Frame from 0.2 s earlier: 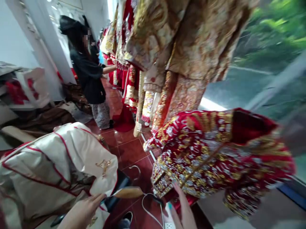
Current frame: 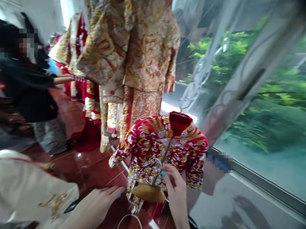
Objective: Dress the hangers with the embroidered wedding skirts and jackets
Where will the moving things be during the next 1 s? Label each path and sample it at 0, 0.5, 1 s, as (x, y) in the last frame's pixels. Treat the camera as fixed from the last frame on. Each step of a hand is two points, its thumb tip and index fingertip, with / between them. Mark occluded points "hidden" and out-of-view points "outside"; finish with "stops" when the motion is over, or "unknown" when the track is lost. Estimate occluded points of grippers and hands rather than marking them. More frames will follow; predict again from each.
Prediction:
wooden hanger with black arms: (148, 193) (192, 126) (180, 119)
left hand: (104, 204)/(125, 192) (164, 128)/(169, 126) (156, 120)/(161, 118)
right hand: (162, 175)/(161, 164) (203, 106)/(200, 101) (190, 99)/(189, 96)

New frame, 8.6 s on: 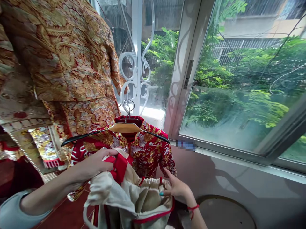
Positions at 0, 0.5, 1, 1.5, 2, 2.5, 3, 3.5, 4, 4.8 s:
wooden hanger with black arms: (125, 128) (125, 128) (126, 127) (122, 125) (122, 127) (120, 126) (116, 126) (119, 127) (119, 129) (123, 132)
cream skirt with red trim: (131, 194) (136, 185) (147, 178) (146, 170) (148, 170) (149, 170) (141, 168) (139, 166) (134, 177) (107, 201)
left hand: (117, 167)/(125, 163) (112, 162)/(120, 158) (121, 152)/(126, 149) (135, 141)/(143, 135) (147, 139)/(150, 129) (146, 141)/(150, 132) (140, 144)/(147, 135) (132, 149)/(144, 139) (76, 209)/(93, 201) (45, 181)/(63, 172)
right hand: (163, 194)/(161, 172) (173, 161)/(167, 157) (173, 131)/(168, 131) (169, 123)/(166, 123) (168, 125)/(165, 125) (161, 120)/(155, 118) (144, 139)/(140, 134) (146, 141)/(144, 142) (147, 144)/(145, 142) (153, 144)/(146, 136)

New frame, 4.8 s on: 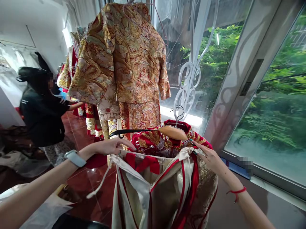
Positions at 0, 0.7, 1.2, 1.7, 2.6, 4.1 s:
cream skirt with red trim: (158, 191) (158, 184) (156, 183) (157, 181) hidden (155, 172)
right hand: (197, 152)/(191, 141) (198, 152)/(190, 142) (199, 152)/(190, 142) (200, 152)/(189, 140) (172, 132)/(169, 127) (174, 131)/(171, 127)

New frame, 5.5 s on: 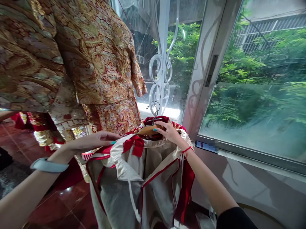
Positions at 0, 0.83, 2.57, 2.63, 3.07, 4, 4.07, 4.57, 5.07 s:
cream skirt with red trim: (141, 181) (135, 189) (145, 182) (143, 182) (140, 184) (137, 194) (140, 193) (145, 186) (139, 187)
left hand: (116, 144)/(121, 141) (105, 136)/(101, 137) unknown
right hand: (154, 129)/(152, 125) (154, 130)/(150, 125) (167, 144)/(162, 138) (172, 141)/(169, 135) (175, 135)/(172, 135) (174, 139)/(167, 132) (174, 138)/(167, 132) (174, 136)/(166, 129) (172, 141)/(164, 133)

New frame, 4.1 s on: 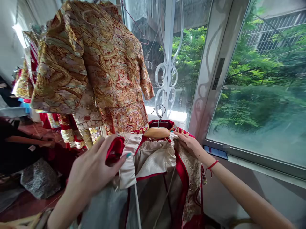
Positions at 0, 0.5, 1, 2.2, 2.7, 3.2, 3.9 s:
wooden hanger with black arms: (157, 133) (158, 130) (155, 131) (142, 129) (143, 132) (144, 135) (158, 131)
cream skirt with red trim: (146, 184) (151, 180) (145, 180) (138, 176) (137, 175) (137, 179) (146, 176)
left hand: (120, 148)/(114, 134) (126, 145)/(124, 136) (123, 124)/(130, 124) (112, 121)/(116, 123) (114, 121)/(117, 125) (115, 131)/(119, 133) (117, 142)/(124, 151)
right hand: (179, 139)/(172, 132) (179, 136)/(172, 129) (177, 141)/(169, 133) (121, 133)/(124, 131) unknown

